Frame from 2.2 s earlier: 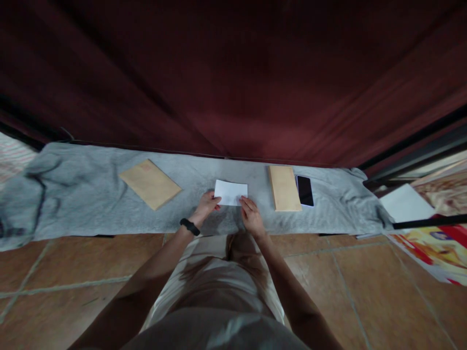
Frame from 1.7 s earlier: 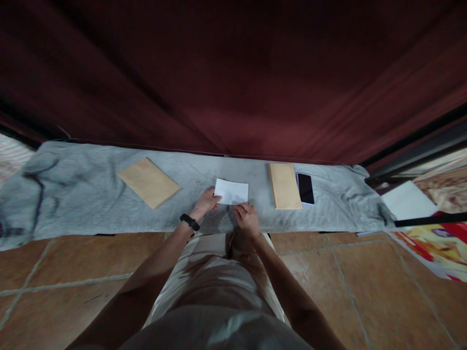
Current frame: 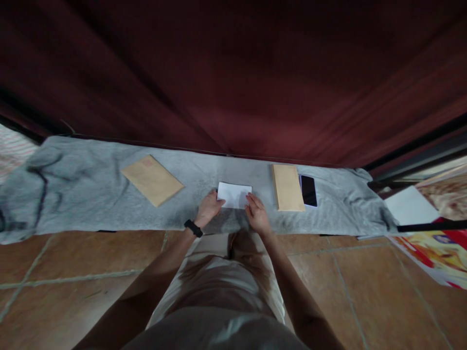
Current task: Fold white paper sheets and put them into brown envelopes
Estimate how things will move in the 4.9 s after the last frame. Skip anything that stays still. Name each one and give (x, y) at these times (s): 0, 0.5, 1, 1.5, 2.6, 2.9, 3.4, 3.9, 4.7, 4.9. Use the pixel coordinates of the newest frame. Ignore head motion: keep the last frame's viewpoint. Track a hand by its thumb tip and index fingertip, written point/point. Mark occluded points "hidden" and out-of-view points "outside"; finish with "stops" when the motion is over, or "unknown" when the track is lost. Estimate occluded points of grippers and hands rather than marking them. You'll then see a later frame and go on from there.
brown envelope: (153, 180) (153, 180) (153, 180) (153, 180) (153, 180) (153, 180) (153, 180) (153, 180) (153, 180) (163, 185)
left hand: (224, 202)/(221, 199) (239, 202)/(239, 194) (245, 207)/(248, 196) (243, 207)/(246, 196) (231, 207)/(233, 194) (230, 207)/(232, 194) (227, 208)/(224, 193) (220, 208)/(217, 193) (155, 193)/(142, 190) (173, 198)/(165, 199)
right hand: (247, 207)/(245, 198) (247, 208)/(246, 198) (248, 208)/(246, 196) (248, 208)/(247, 197) (240, 203)/(239, 193) (234, 200)/(234, 190) (241, 201)/(245, 190) (245, 203)/(251, 192) stops

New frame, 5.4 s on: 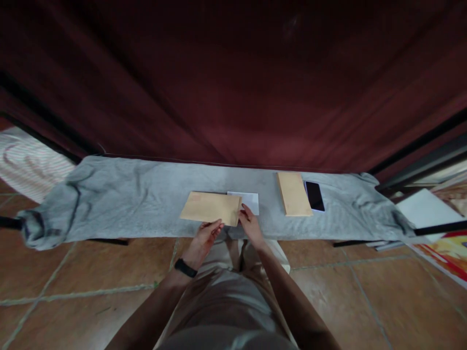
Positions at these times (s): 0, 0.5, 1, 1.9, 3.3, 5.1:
brown envelope: (212, 208) (216, 210) (220, 212) (221, 215) (225, 217) (230, 224)
left hand: (223, 221)/(219, 222) (228, 231)/(225, 235) (223, 234)/(234, 202) (227, 236)/(234, 203) (223, 234)/(234, 205) (222, 239)/(234, 213)
right hand: (240, 213)/(240, 206) (243, 217)/(239, 217) (243, 219)/(241, 219) (250, 219)/(250, 214) (242, 214)/(239, 214) unknown

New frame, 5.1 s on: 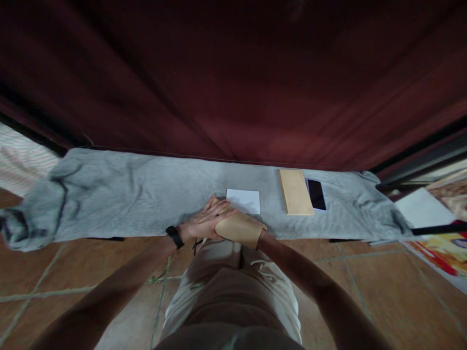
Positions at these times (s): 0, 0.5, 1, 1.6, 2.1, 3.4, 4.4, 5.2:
folded white paper sheet: (243, 201) (243, 201) (243, 201) (243, 201) (246, 200) (272, 203) (257, 212) hidden
brown envelope: (231, 225) (233, 226) (225, 220) (222, 213) (214, 211) (213, 211) (224, 211) (227, 210)
left hand: (222, 239)/(235, 212) (224, 238)/(239, 215) (219, 232)/(231, 205) (222, 229)/(227, 199) (216, 226)/(217, 197) (216, 224)/(214, 197) (224, 227)/(230, 199) (228, 226)/(235, 199)

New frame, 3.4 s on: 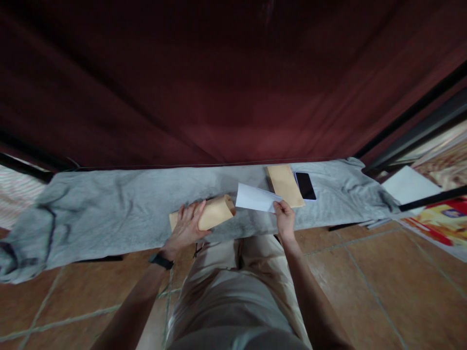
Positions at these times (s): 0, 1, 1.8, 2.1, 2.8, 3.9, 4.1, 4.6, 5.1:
folded white paper sheet: (258, 199) (245, 210) hidden hidden hidden hidden hidden hidden hidden
brown envelope: (204, 216) (215, 214) (219, 213) (221, 212) (221, 202) (221, 201) (223, 193) (227, 189) (223, 197)
left hand: (210, 229)/(204, 202) (218, 230)/(219, 202) (222, 229)/(225, 201) (220, 228)/(224, 205) (211, 215)/(225, 198) (206, 197)/(199, 198) (209, 191)/(202, 194) (215, 191)/(210, 192) (211, 194)/(208, 193)
right hand: (273, 203)/(271, 206) (246, 211)/(246, 216) (244, 212)/(241, 216) (245, 212)/(243, 214) unknown

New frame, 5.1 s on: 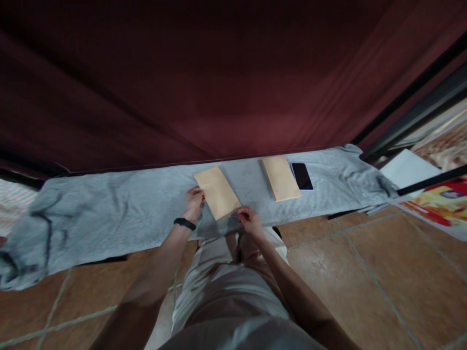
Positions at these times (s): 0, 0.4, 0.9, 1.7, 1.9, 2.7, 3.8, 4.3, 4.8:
brown envelope: (217, 193) (219, 195) (219, 195) (224, 181) (226, 186) (222, 186) (222, 192) stops
left hand: (206, 191)/(203, 190) (207, 193)/(203, 189) (226, 222)/(223, 210) (212, 189)/(212, 186) (212, 191)/(212, 188) (213, 197)/(213, 191) (217, 214)/(219, 214) (227, 230)/(231, 217) (222, 231)/(225, 214)
right hand: (239, 214)/(237, 213) (240, 215)/(235, 212) (238, 212)/(235, 213) (236, 191)/(235, 187) (235, 193)/(232, 190) (237, 197)/(233, 191) (236, 212)/(233, 213) (229, 219)/(223, 211) (224, 228)/(223, 214)

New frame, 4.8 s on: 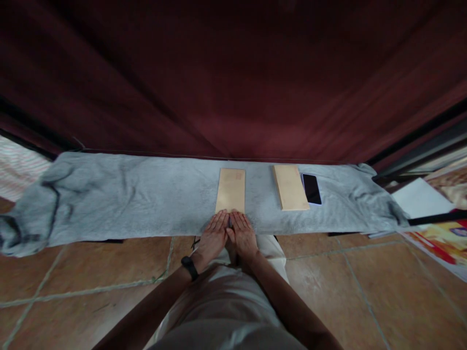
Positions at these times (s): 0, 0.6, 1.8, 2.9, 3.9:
brown envelope: (231, 193) (230, 193) (244, 192) stops
left hand: (224, 231)/(230, 215) (220, 226)/(221, 215) (237, 222)/(245, 211) (236, 228)/(236, 212) (251, 186)/(252, 176)
right hand: (228, 229)/(229, 214) (239, 228)/(239, 214) (242, 215)/(241, 219) (248, 227)/(251, 212) (247, 226)/(251, 211)

